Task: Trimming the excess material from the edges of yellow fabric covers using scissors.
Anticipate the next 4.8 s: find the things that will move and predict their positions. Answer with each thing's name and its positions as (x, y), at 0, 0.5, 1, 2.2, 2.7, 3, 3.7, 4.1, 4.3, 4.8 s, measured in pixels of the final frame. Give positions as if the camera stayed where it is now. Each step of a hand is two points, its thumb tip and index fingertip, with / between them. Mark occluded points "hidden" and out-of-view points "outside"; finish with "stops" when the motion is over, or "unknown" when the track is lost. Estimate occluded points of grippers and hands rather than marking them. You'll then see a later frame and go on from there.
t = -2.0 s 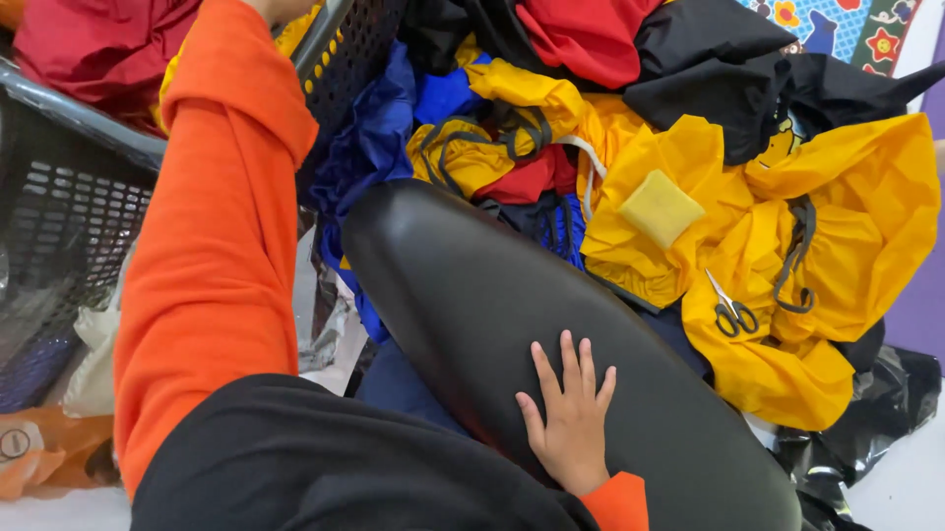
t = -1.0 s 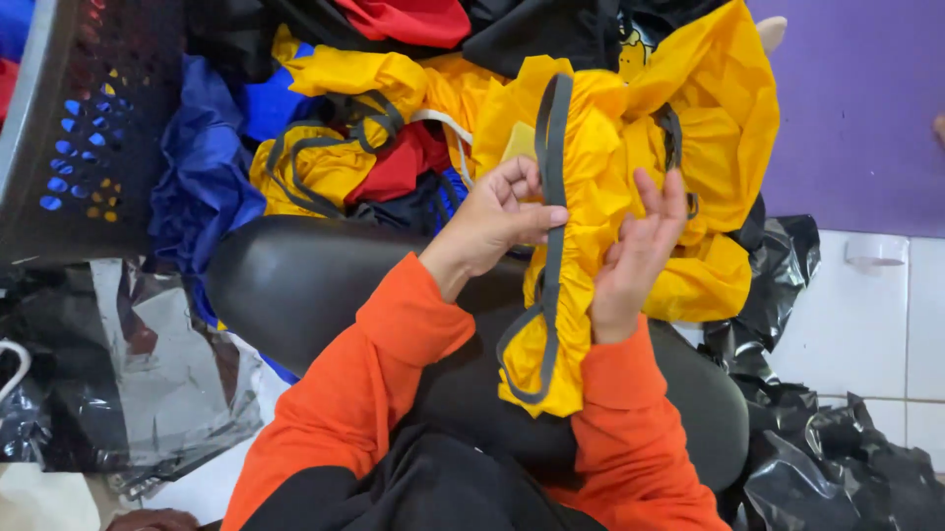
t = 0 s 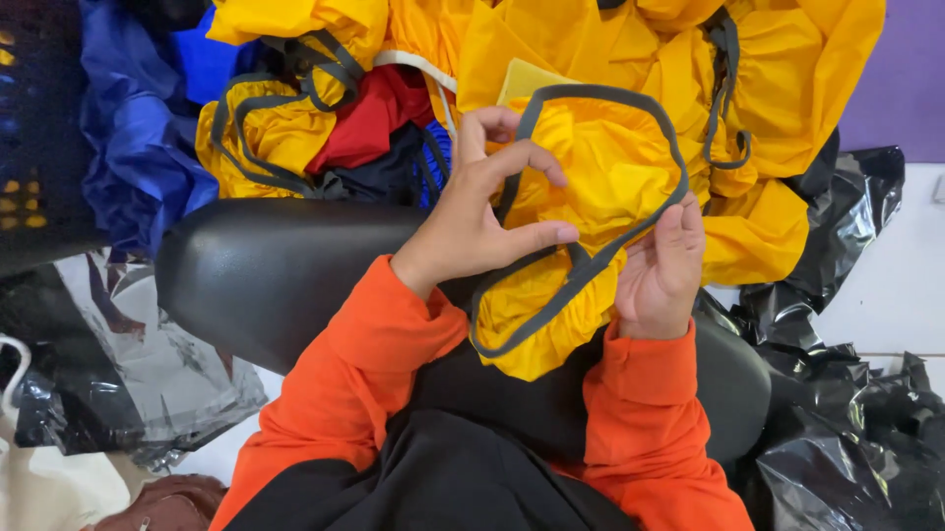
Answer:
yellow fabric cover with grey trim: (579, 221) (579, 222) (586, 182) (578, 206) (575, 216) (572, 219) (568, 293) (572, 291) (575, 285) (558, 278)
black-handled scissors: (658, 197) (658, 197) (658, 197) hidden (787, 201) (685, 257) (716, 254) (733, 241) (818, 298) (641, 332)
left hand: (582, 229)/(561, 178) (524, 288)/(516, 294) (535, 186)/(510, 179) (551, 218)/(557, 197) (547, 231)/(567, 207) (564, 252)/(597, 253) (595, 295)/(604, 255) (575, 277)/(584, 268) (561, 267)/(563, 259) (557, 251)/(563, 249)
right hand: (675, 211)/(662, 206) (711, 224)/(688, 183) (659, 213)/(638, 196) (695, 195)/(713, 177) (747, 202)/(770, 177) (631, 256)/(692, 209) (671, 272)/(680, 243) (711, 259)/(720, 227) (866, 337)/(803, 288) (604, 380)/(608, 316)

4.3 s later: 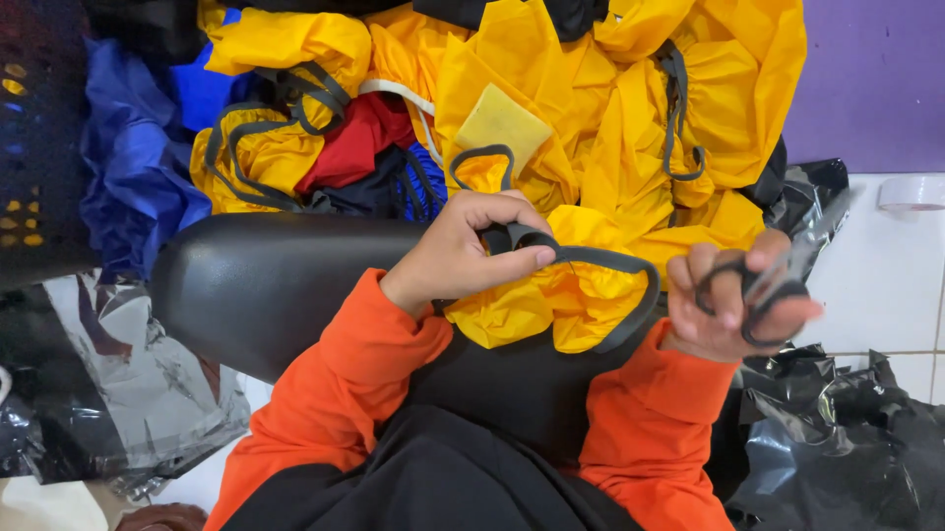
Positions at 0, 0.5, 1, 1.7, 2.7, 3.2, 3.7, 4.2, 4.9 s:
yellow fabric cover with grey trim: (558, 283) (538, 277) (528, 273) (520, 274) (543, 311) (542, 381) (512, 516) (487, 474) (503, 478)
black-handled scissors: (775, 277) (617, 319) (597, 286) (586, 275) (651, 306) (612, 458) outside outside (589, 511)
left hand: (540, 259)/(542, 251) (536, 244)/(541, 242) (538, 243)/(540, 241) (542, 240)/(541, 237) (563, 282)/(570, 276) (537, 502)/(539, 481) outside outside outside
right hand: (817, 308)/(759, 266) (585, 364)/(586, 305) (574, 300)/(597, 274) (572, 291)/(591, 270) (589, 294)/(636, 247) (543, 454)/(550, 417) outside (557, 530)/(630, 483) (554, 499)/(604, 465)

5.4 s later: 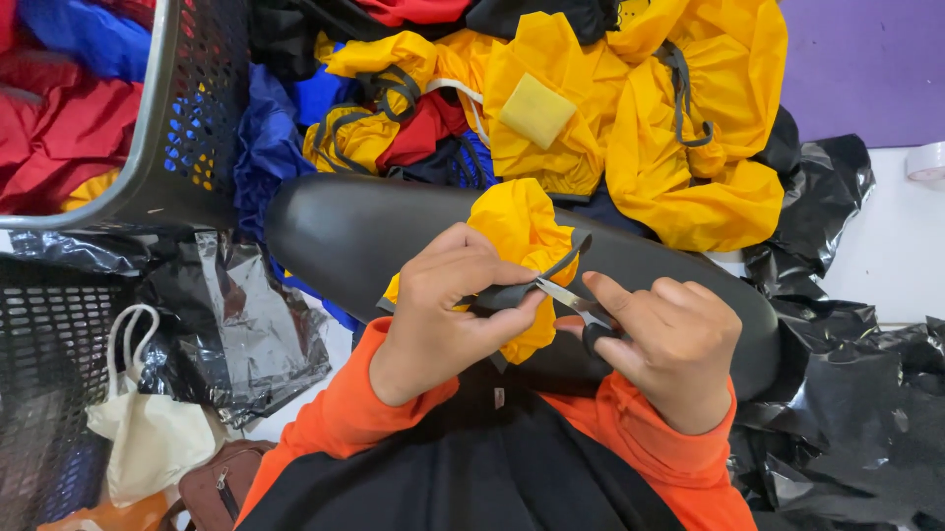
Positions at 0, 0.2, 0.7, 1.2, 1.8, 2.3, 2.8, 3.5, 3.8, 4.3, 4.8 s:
yellow fabric cover with grey trim: (517, 248) (518, 250) (519, 255) (516, 268) (516, 273) (526, 266) (556, 287) (558, 269) (554, 248) stops
black-handled scissors: (583, 310) (586, 312) (625, 300) (649, 273) (648, 280) (656, 303) (659, 295) (602, 281) (588, 256) (580, 253) (583, 250)
left hand: (531, 301)/(532, 280) (535, 305)/(532, 285) (575, 375)/(566, 304) (507, 411)/(570, 373) (537, 384)/(556, 314) (597, 413)/(594, 313) (546, 329)/(557, 311) (572, 224)/(559, 213) (564, 213)/(546, 207) stops
right hand: (573, 313)/(593, 276) (567, 319)/(585, 280) (589, 318)/(592, 295) (604, 289)/(612, 266) (605, 283)/(615, 272) (603, 318)/(612, 311) (606, 316)/(629, 268) (556, 272)/(591, 250) (559, 249)/(590, 238) (553, 255)/(579, 244) (551, 256)/(577, 242)

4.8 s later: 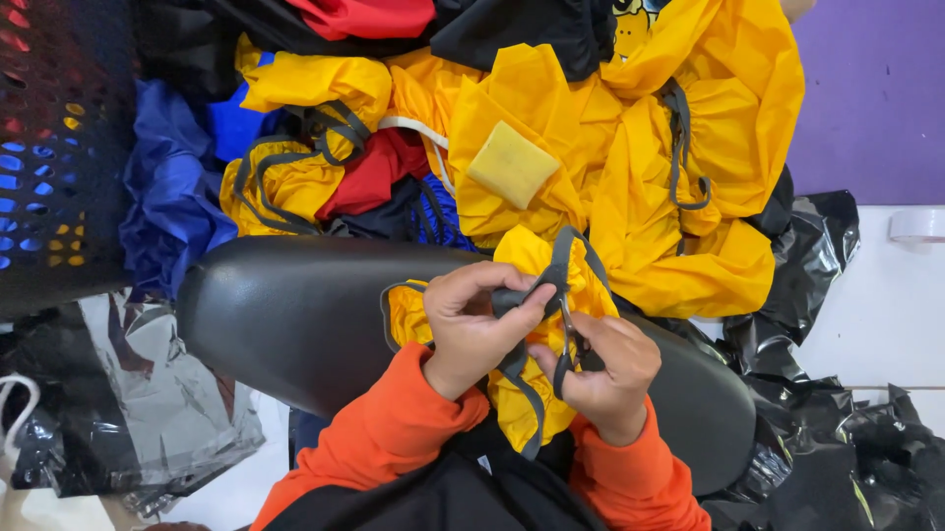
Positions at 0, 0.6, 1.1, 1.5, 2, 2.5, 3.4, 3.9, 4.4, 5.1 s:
black-handled scissors: (569, 336) (569, 334) (570, 330) (569, 331) (565, 341) (566, 340) (578, 343) (578, 337) (577, 335) (596, 341)
left hand: (546, 297)/(524, 290) (552, 301)/(530, 295) (551, 300)/(531, 297) (549, 297)/(529, 294) (544, 296)/(524, 290) (546, 298)/(527, 292) (559, 306)/(554, 296) (563, 308)/(554, 300) (560, 315)/(553, 305) (545, 292)/(547, 280)
right hand: (531, 342)/(561, 322) (536, 330)/(565, 316) (536, 328)/(564, 316) (535, 331)/(561, 318) (518, 356)/(557, 327) (522, 354)/(558, 329) (531, 360)/(566, 334) (540, 345)/(570, 332) (539, 347)/(573, 331) (547, 356)/(579, 334)

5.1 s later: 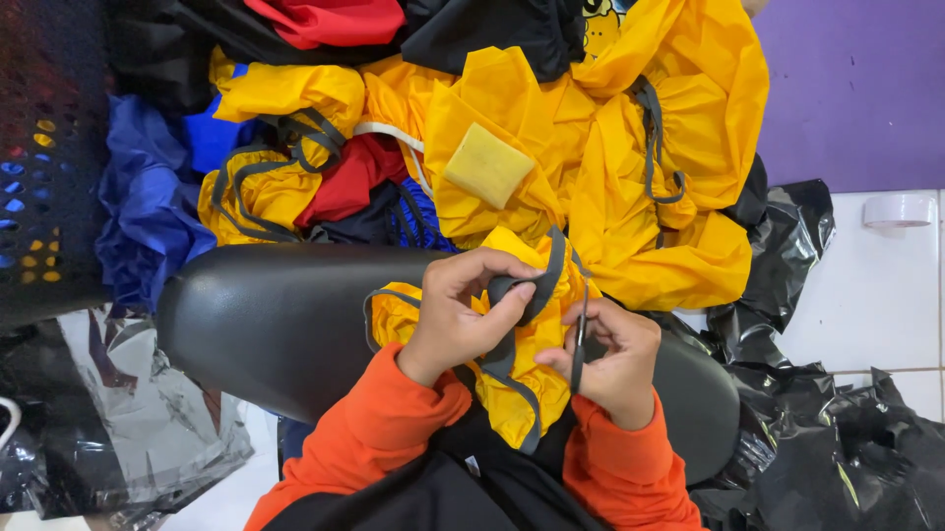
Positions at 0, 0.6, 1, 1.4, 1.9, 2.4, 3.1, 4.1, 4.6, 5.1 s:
yellow fabric cover with grey trim: (520, 339) (514, 336) (509, 334) (512, 334) (513, 334) (509, 335) (517, 336) (509, 346) (532, 413) outside
black-handled scissors: (582, 333) (554, 333) (553, 326) (555, 319) (557, 318) (558, 321) (571, 323) (599, 338) (698, 450) outside
left hand: (529, 287)/(530, 275) (513, 271)/(507, 261) (527, 282)/(509, 269) (535, 287)/(518, 276) (533, 289)/(517, 280) (535, 291)/(523, 290) (522, 293)/(530, 290) (518, 280)/(547, 268) (555, 490)/(539, 434) outside
right hand: (534, 349)/(565, 328) (515, 340)/(553, 317) (514, 329)/(550, 314) (520, 319)/(550, 306) (522, 323)/(551, 318) (524, 329)/(558, 317) (548, 324)/(577, 316) (539, 330)/(571, 312) (592, 434)/(650, 408) outside

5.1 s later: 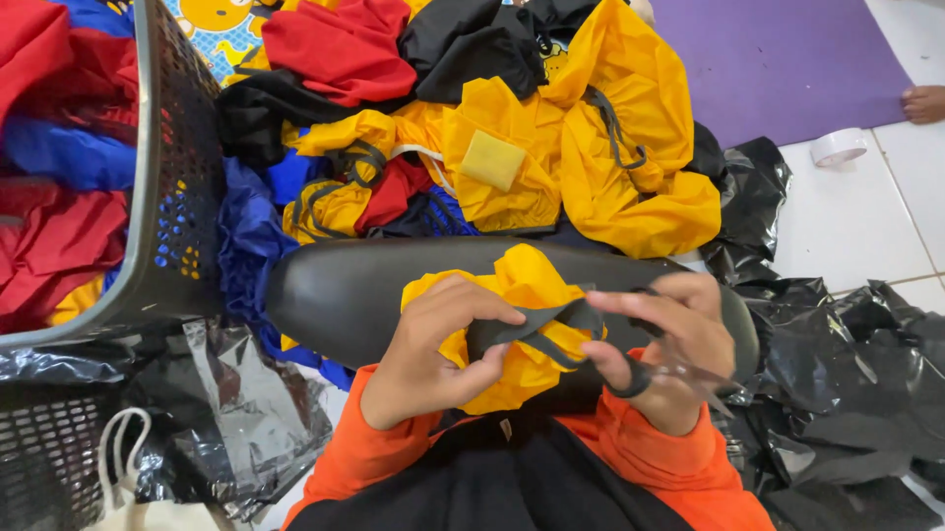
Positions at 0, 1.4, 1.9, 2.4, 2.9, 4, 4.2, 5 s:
yellow fabric cover with grey trim: (509, 324) (566, 298) (581, 303) (596, 283) (579, 264) (543, 201) (527, 164) (521, 170)
black-handled scissors: (667, 372) (673, 314) (815, 315) (829, 272) (722, 198) (691, 192) (672, 184) (602, 204)
left hand: (506, 341)/(524, 314) (520, 311)/(539, 290) (448, 295)/(461, 261) (500, 254)/(515, 245) (596, 198)/(611, 184) (490, 180)/(478, 143) (510, 189)/(511, 168) (536, 209)/(530, 188)
right hand: (579, 338)/(615, 296) (603, 325)/(635, 297) (734, 315)/(772, 297) (742, 265)/(802, 242) (630, 225)/(674, 184) (648, 219)/(660, 187) (635, 215)/(661, 157) (556, 232)/(569, 184)

